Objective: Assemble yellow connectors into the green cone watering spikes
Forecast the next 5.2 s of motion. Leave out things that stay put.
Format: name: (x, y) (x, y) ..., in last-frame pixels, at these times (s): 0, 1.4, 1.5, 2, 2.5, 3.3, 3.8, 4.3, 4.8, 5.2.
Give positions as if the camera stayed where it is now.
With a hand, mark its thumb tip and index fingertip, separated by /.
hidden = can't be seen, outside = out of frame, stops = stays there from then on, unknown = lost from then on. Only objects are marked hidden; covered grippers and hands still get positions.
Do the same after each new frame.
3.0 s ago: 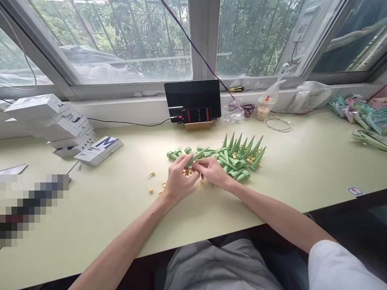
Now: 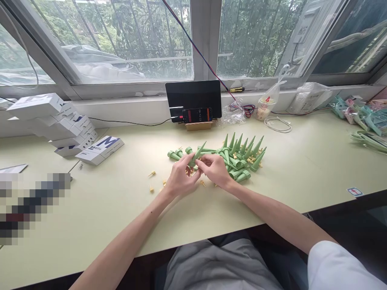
green cone watering spike: (197, 155) (191, 153) (191, 153) (190, 168) (193, 173) stops
left hand: (199, 169)/(201, 156) (194, 157)/(192, 170) (194, 157)/(192, 168) (193, 160)/(191, 154) (193, 167)/(196, 165) (185, 156)/(185, 163) (188, 157)/(186, 165) (189, 158)/(188, 165) (190, 159)/(189, 166) (194, 170)/(197, 172)
right hand: (195, 161)/(199, 169) (191, 168)/(194, 167) (192, 167)/(194, 166) (202, 154)/(201, 153) (202, 155)/(201, 158) (197, 164)/(198, 169) (200, 178)/(197, 176) (202, 179)/(197, 176) (200, 174)/(197, 173) (199, 164)/(199, 164)

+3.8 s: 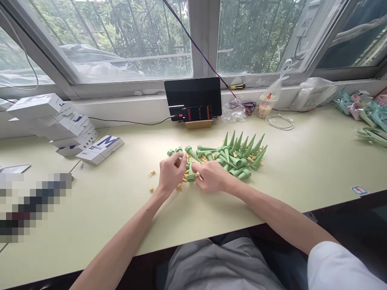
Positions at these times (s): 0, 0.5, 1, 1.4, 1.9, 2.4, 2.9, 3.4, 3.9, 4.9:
green cone watering spike: (191, 172) (191, 172) (191, 172) (190, 172) (190, 173) hidden hidden hidden (193, 173) (191, 154)
left hand: (187, 157)/(186, 164) (188, 157)/(188, 164) (190, 159)/(189, 166) (194, 169)/(197, 171) (195, 169)/(197, 171) (194, 167)/(198, 168) (193, 170)/(196, 172) (193, 171)/(194, 175) (195, 173)/(195, 175) (194, 160)/(192, 156)
right hand: (199, 177)/(197, 175) (201, 178)/(197, 175) (200, 173)/(196, 172) (198, 163)/(199, 163) (198, 162)/(198, 164) (199, 161)/(199, 164) (200, 160)/(199, 164) (199, 160)/(199, 164) stops

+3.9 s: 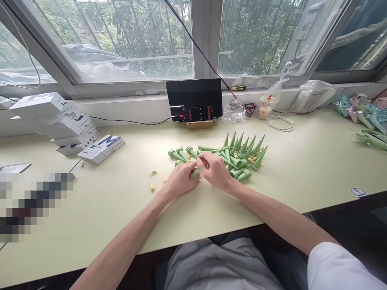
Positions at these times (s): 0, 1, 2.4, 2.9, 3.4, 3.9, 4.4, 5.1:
green cone watering spike: (194, 173) (192, 154) (187, 152) stops
left hand: (196, 173)/(196, 175) (195, 160)/(193, 156) (190, 157)/(189, 154) (194, 159)/(193, 155) stops

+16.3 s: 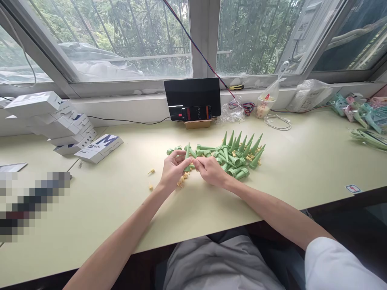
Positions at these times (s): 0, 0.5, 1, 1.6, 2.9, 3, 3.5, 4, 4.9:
green cone watering spike: (187, 153) (186, 153) (187, 153) (187, 153) (187, 153) (187, 153) (187, 153) (191, 156) (194, 164)
left hand: (194, 158)/(188, 155) (193, 157)/(187, 155) (194, 158)/(187, 155) (193, 158)/(186, 155) (194, 158)/(187, 155) (194, 158)/(187, 155) (194, 157)/(188, 155) (193, 155)/(195, 156) (197, 160)/(195, 160)
right hand: (192, 160)/(199, 172) (191, 163)/(194, 168) (192, 163)/(199, 170) (192, 163)/(198, 170) (192, 161)/(199, 171) (192, 162)/(198, 172) (191, 162)/(199, 171) (189, 165)/(199, 172) (194, 158)/(196, 154)

